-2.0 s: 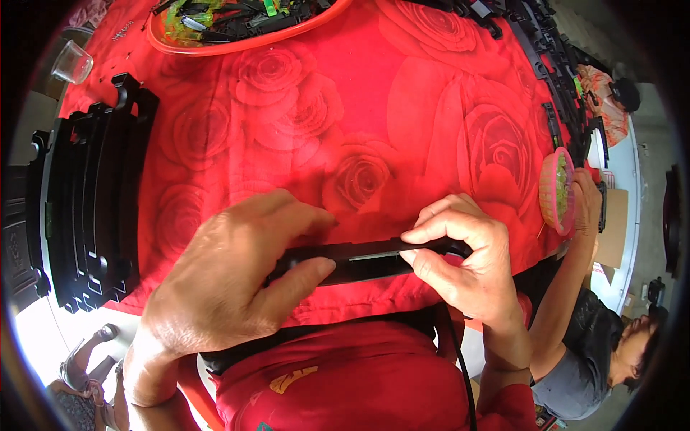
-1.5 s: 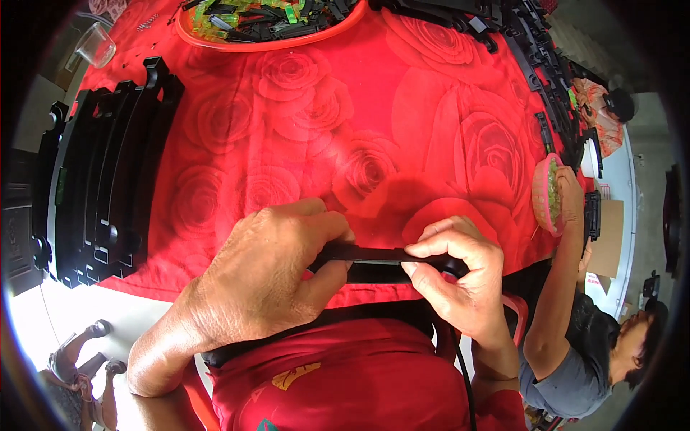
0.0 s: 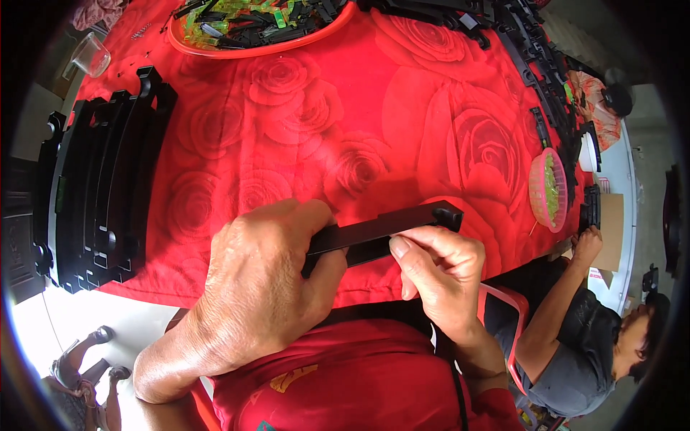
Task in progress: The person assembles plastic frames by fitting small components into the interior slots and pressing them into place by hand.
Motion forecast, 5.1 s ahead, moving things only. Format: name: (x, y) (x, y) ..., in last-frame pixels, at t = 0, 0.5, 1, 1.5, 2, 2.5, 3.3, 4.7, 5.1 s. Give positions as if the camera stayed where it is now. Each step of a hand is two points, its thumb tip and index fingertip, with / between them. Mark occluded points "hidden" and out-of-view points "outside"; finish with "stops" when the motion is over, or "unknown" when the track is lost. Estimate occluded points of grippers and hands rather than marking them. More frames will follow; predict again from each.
long black plastic frame: (361, 238) (362, 235) (357, 242) (359, 249) (370, 228) (372, 229) (366, 236) (380, 247) (380, 240)
small black plastic strip: hidden hidden hidden hidden hidden (401, 232) (416, 243) (396, 274) (413, 250)
left hand: (322, 248)/(321, 238) (328, 246)/(327, 229) (331, 254)/(340, 229) (339, 258)/(348, 241) (342, 236)/(349, 221) (339, 238)/(349, 212) (341, 245)/(348, 230) (345, 258)/(359, 233) (345, 255)/(359, 229)
right hand: (395, 246)/(386, 233) (395, 240)/(392, 229) (399, 249)/(403, 213) (400, 257)/(394, 232) (421, 243)/(431, 225) (410, 243)/(416, 225) (435, 248)/(437, 248) (401, 287)/(417, 275) (426, 261)/(439, 245)

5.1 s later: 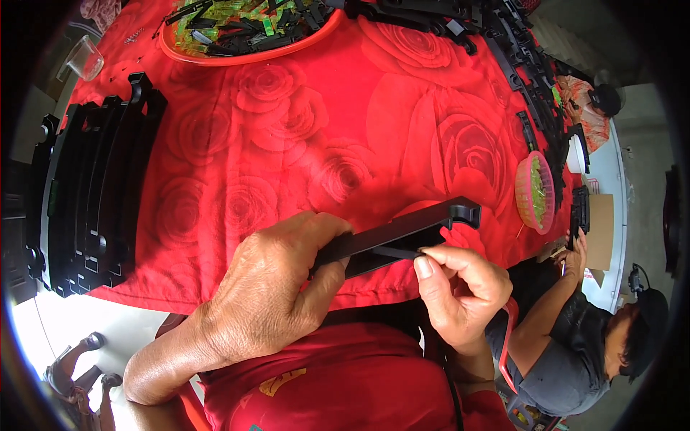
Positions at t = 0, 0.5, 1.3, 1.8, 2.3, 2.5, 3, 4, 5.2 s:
long black plastic frame: (364, 245) (343, 228) (323, 188) (312, 192) (312, 200) (314, 200) (309, 179) (302, 206) (309, 277)
small black plastic strip: (397, 253) (414, 260) (365, 236) (365, 236) (365, 236) (365, 236) (370, 242) hidden (387, 262)
left hand: (330, 259)/(344, 234) (311, 248)/(316, 228) (275, 215)/(294, 157) (289, 229)/(288, 168) (281, 232)/(283, 177) (281, 232)/(284, 178) (290, 220)/(288, 157) (311, 247)/(291, 203) (284, 276)/(277, 252)
right hand: (410, 264)/(423, 248) (432, 251)/(433, 254) (456, 149)/(407, 145) (400, 171)/(388, 149) (385, 198)/(386, 157) (386, 198)/(389, 158) (356, 247)/(360, 223) (313, 247)/(318, 227) (396, 264)/(382, 227)

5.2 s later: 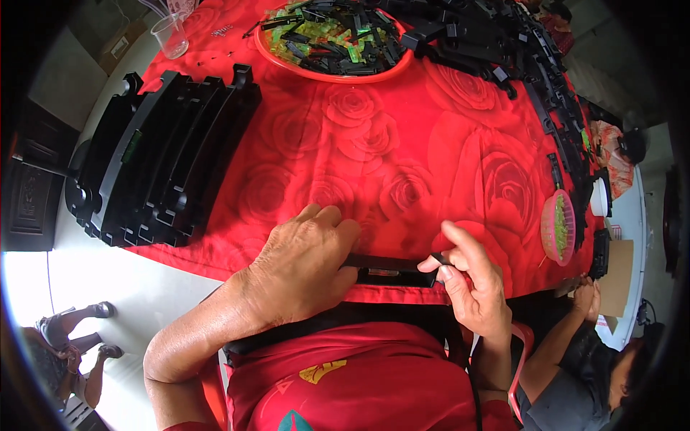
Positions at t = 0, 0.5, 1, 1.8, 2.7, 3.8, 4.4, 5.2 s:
long black plastic frame: (369, 269) (390, 256) (389, 261) (384, 258) (394, 260) (410, 256) (423, 251) (430, 249)
small black plastic strip: (440, 260) (420, 279) hidden hidden hidden (426, 265) hidden hidden
left hand: (346, 266)/(345, 244) (367, 267)/(371, 245) (378, 275)/(372, 256) (382, 271)/(371, 254) (377, 273)/(379, 257) (390, 271)/(394, 259) (407, 266)/(407, 253) (413, 262)/(416, 252)
right hand: (443, 266)/(437, 233) (437, 284)/(424, 266) (419, 278)/(416, 264) (414, 273)/(420, 255) (434, 270)/(440, 243) (451, 259)/(464, 226) (462, 255)/(479, 220) (457, 258)/(459, 227)

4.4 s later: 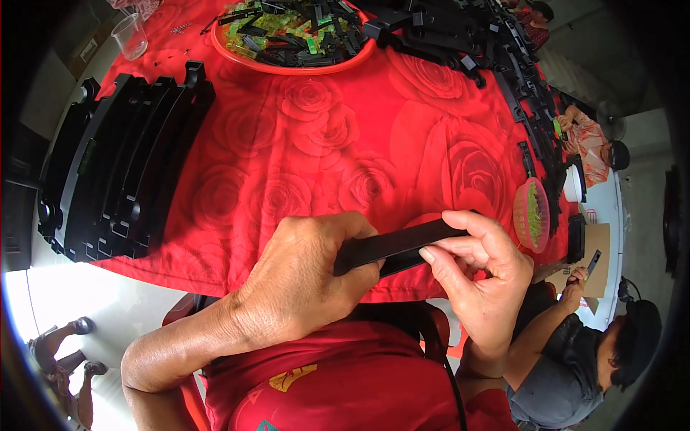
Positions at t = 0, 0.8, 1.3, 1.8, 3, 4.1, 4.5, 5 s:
long black plastic frame: (386, 249) (393, 246) (403, 251) (402, 253) (410, 244) (405, 255) (403, 254) (401, 250)
left hand: (370, 265)/(370, 251) (376, 260)/(378, 250) (389, 267)/(391, 255) (394, 268)/(395, 255) (392, 260)/(391, 250) (390, 271)/(398, 257) (392, 270)/(393, 256) (386, 269)/(389, 255)
right hand: (429, 251)/(445, 214) (423, 254)/(424, 222) (423, 263)/(413, 236) (423, 263)/(422, 239) (444, 257)/(450, 249) (433, 264)/(423, 237) (425, 267)/(416, 244) (422, 265)/(412, 248)

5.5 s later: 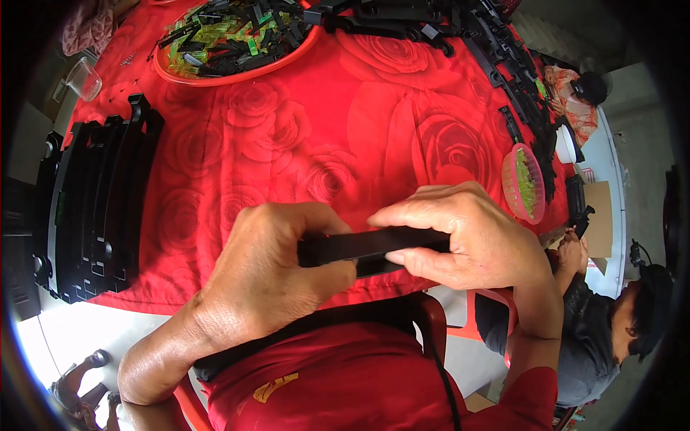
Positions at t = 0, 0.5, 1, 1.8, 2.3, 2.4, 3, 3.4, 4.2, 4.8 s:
long black plastic frame: (361, 249) (364, 254) (359, 257) (352, 264) (348, 270) (349, 271) (351, 272) (346, 277) (344, 285) (339, 286)
small black plastic strip: hidden (372, 264) (367, 269) (360, 275) (356, 281) (357, 283) (359, 284) (356, 289) (356, 300) (353, 300)
left hand: (339, 269)/(343, 256) (331, 276)/(332, 261) (328, 279)/(327, 262) (321, 284)/(323, 266) (316, 288)/(317, 270) (315, 288)/(318, 271) (313, 291)/(320, 274) (310, 295)/(317, 277) (331, 307)/(318, 290) (325, 305)/(309, 294)
right hand: (401, 251)/(384, 228) (411, 260)/(395, 237) (407, 262)/(390, 243) (400, 268)/(382, 249) (396, 270)/(380, 255) (397, 274)/(381, 259) (397, 280)/(374, 252) (398, 284)/(373, 260) (376, 292)/(366, 278) (373, 292)/(362, 280)

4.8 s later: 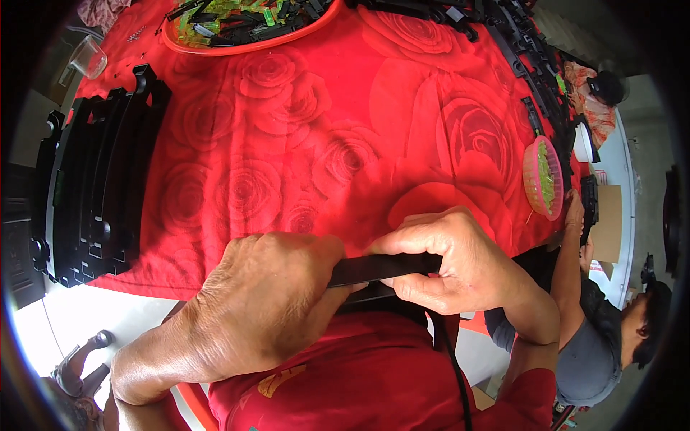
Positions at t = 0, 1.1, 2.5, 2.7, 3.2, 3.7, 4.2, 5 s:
long black plastic frame: (356, 274) (355, 269) (362, 247) (359, 253) (366, 254) (369, 256) (373, 260) (380, 263)
left hand: (340, 293)/(323, 280) (333, 283)/(317, 274) (337, 261)/(330, 216) (318, 276)/(324, 217) (325, 267)/(338, 249) (328, 268)/(342, 251) (338, 274)/(346, 257) (342, 279)/(357, 260)
right hand: (392, 281)/(382, 267) (389, 283)/(377, 263) (392, 257)/(374, 242) (405, 267)/(389, 244) (413, 276)/(405, 239) (414, 275)/(405, 241) (417, 279)/(408, 247) (423, 284)/(415, 251)

